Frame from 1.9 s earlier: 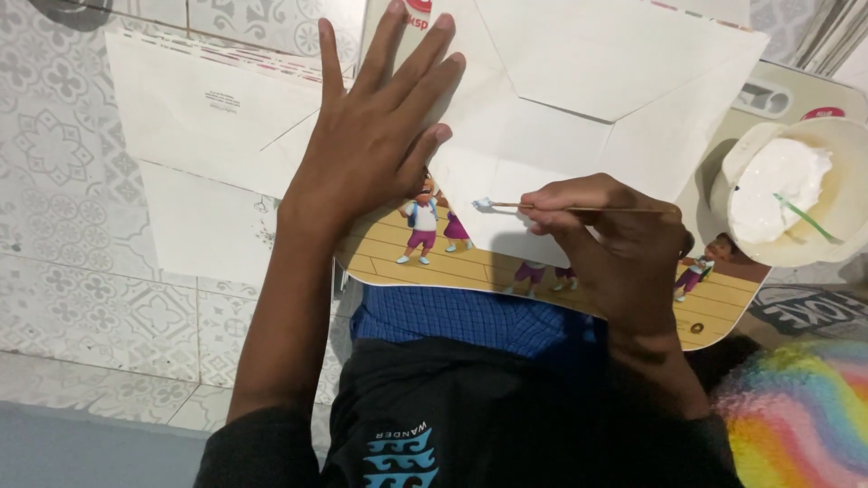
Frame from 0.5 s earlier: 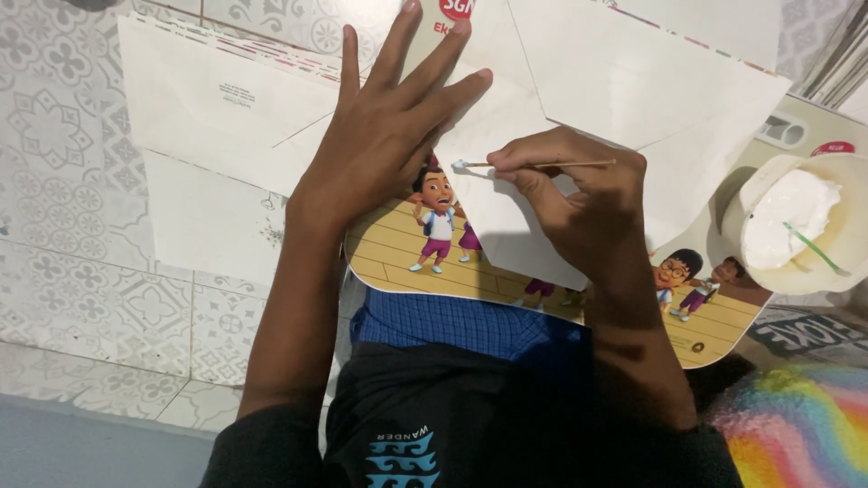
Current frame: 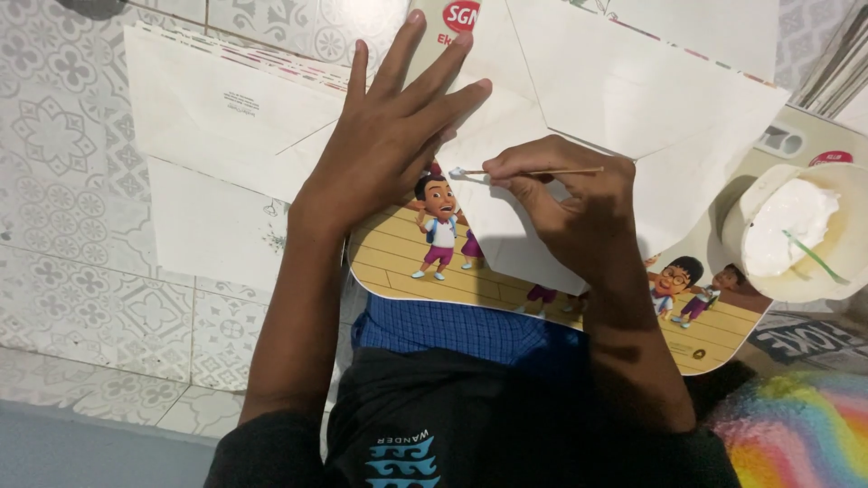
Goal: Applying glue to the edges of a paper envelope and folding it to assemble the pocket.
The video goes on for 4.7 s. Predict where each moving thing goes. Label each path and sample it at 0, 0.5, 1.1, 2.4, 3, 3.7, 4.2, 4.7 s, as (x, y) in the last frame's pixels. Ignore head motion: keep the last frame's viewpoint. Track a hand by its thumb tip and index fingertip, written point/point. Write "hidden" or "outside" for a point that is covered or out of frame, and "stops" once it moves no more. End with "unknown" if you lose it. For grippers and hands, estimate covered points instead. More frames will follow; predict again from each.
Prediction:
thin wooden glue brush: (526, 172) (521, 177) (536, 189) (542, 203) (538, 188) (556, 208) (541, 219) (551, 204)
right hand: (500, 177)/(500, 170) (496, 182)/(498, 174) (508, 200)/(518, 205) (515, 213)/(518, 204) (505, 197)/(511, 186) (529, 219)/(536, 210) (514, 226)/(519, 219) (512, 224)/(519, 219)

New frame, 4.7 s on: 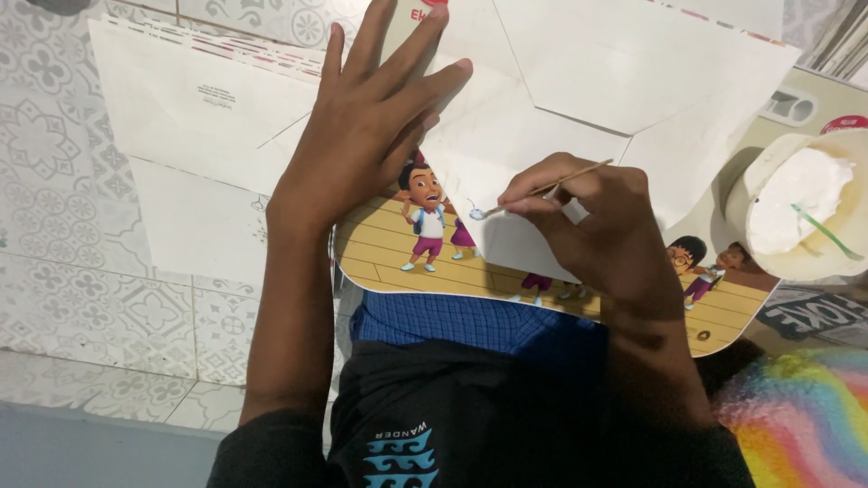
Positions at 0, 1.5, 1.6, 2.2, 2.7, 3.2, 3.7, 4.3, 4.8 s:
thin wooden glue brush: (542, 188) (536, 200) (535, 206) (538, 208) (530, 221) (554, 213) (538, 204) (535, 231) (567, 208)
right hand: (503, 212)/(509, 206) (500, 210)/(500, 198) (499, 215)/(502, 206) (505, 216)/(501, 211) (507, 229)/(508, 221) (519, 227)/(525, 223) (507, 209)/(502, 210) (509, 237)/(511, 236) (526, 219)/(536, 213)

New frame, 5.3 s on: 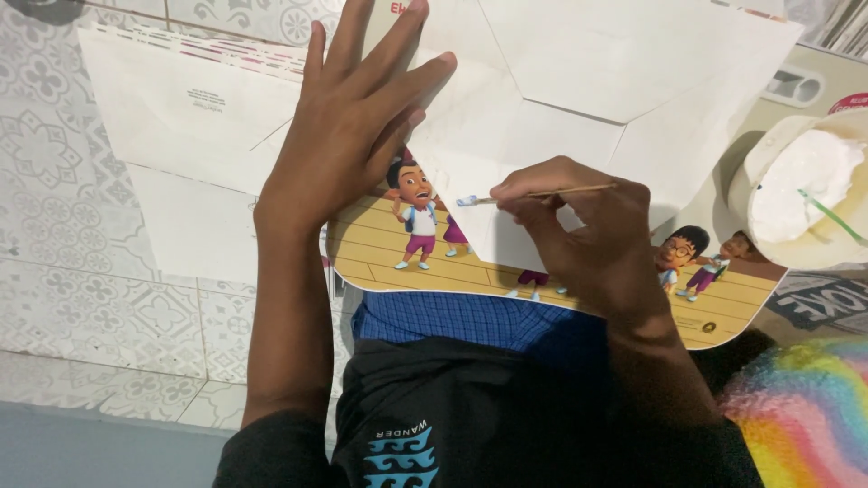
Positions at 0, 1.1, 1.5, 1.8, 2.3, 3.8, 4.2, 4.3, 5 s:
thin wooden glue brush: (537, 194) (510, 196) (526, 215) (517, 195) (517, 206) (511, 200) (533, 231) (540, 219) (539, 237)
right hand: (503, 206)/(501, 197) (484, 196)/(482, 192) (497, 216)/(499, 210) (482, 195)/(491, 188) (491, 208)/(494, 202) (487, 204)/(489, 198) (505, 243)/(506, 229) (512, 221)/(513, 218) (513, 243)/(514, 237)

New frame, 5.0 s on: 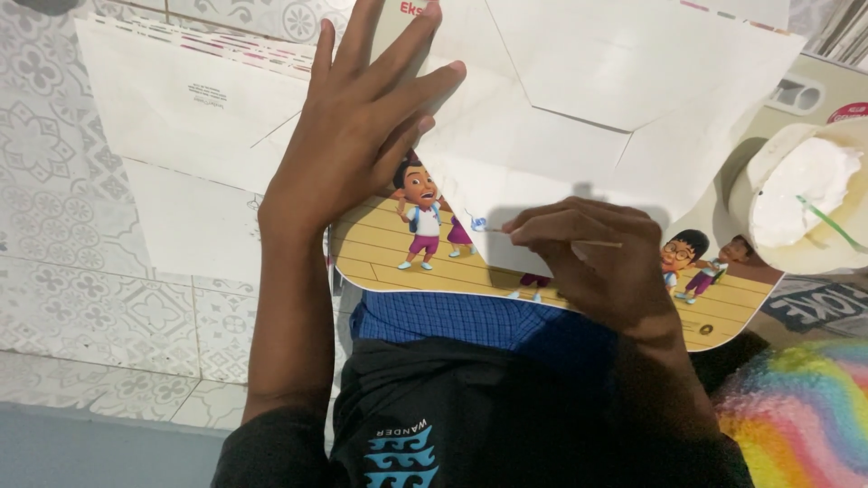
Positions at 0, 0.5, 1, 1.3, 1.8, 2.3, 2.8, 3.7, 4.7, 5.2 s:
thin wooden glue brush: (548, 237) (559, 206) (530, 190) (538, 194) (546, 232) (530, 223) (555, 235) (533, 213) (528, 223) (555, 242)
right hand: (521, 242)/(523, 237) (518, 223)/(522, 215) (498, 197)/(497, 194) (504, 195)/(509, 192) (520, 245)/(521, 233) (506, 228)/(506, 224) (524, 234)/(527, 230) (501, 216)/(508, 211) (505, 222)/(504, 219) (525, 242)/(526, 240)

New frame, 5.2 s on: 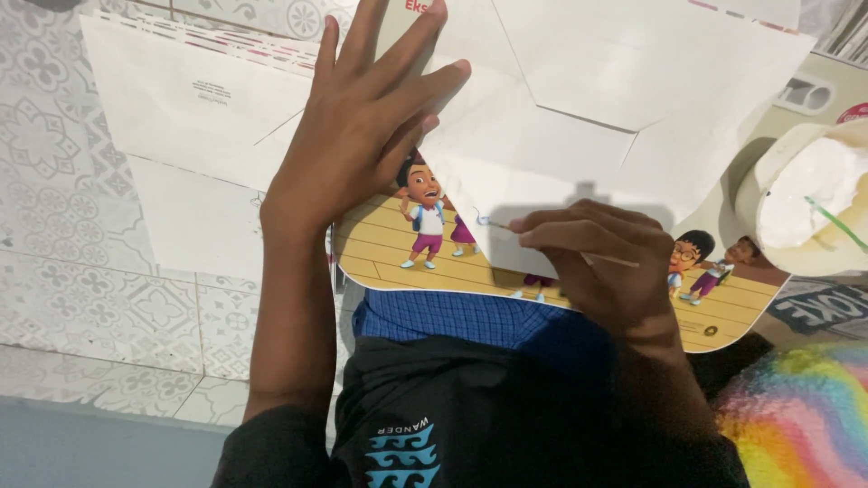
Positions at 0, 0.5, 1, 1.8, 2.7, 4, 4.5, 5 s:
thin wooden glue brush: (559, 243) (540, 240) (532, 209) (550, 224) (534, 239) (549, 227) (517, 213) (616, 245)
right hand: (529, 242)/(529, 240) (520, 240)/(515, 240) (500, 208)/(506, 201) (525, 225)/(526, 222) (514, 239)/(514, 240) (524, 225)/(525, 231) (499, 215)/(498, 213) (576, 244)/(590, 240)

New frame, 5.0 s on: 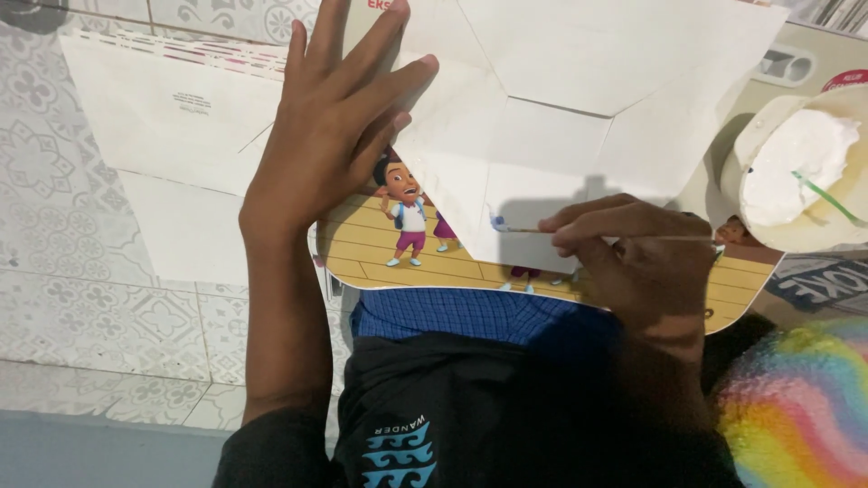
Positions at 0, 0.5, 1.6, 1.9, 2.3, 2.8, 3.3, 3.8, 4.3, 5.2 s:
thin wooden glue brush: (602, 235) (594, 243) outside outside (857, 219) (766, 211) stops
white paper envelope: (563, 108) (563, 108) (563, 108) (563, 108) (563, 108) (563, 108) (563, 108) (555, 114) (561, 89) (556, 83)
left hand: (402, 113)/(431, 67) (401, 107)/(431, 64) (398, 116)/(424, 69) (395, 125)/(425, 74) (393, 124)/(424, 77) (397, 122)/(424, 72) (393, 128)/(423, 83) (396, 130)/(422, 88) (407, 141)/(422, 89) (430, 155)/(421, 93)
right hand: (561, 235)/(574, 230) (561, 251)/(568, 248) outside outside (831, 188)/(864, 180) outside (597, 359)/(583, 323) (610, 331)/(598, 261) (488, 255)/(511, 191) (464, 209)/(476, 129)

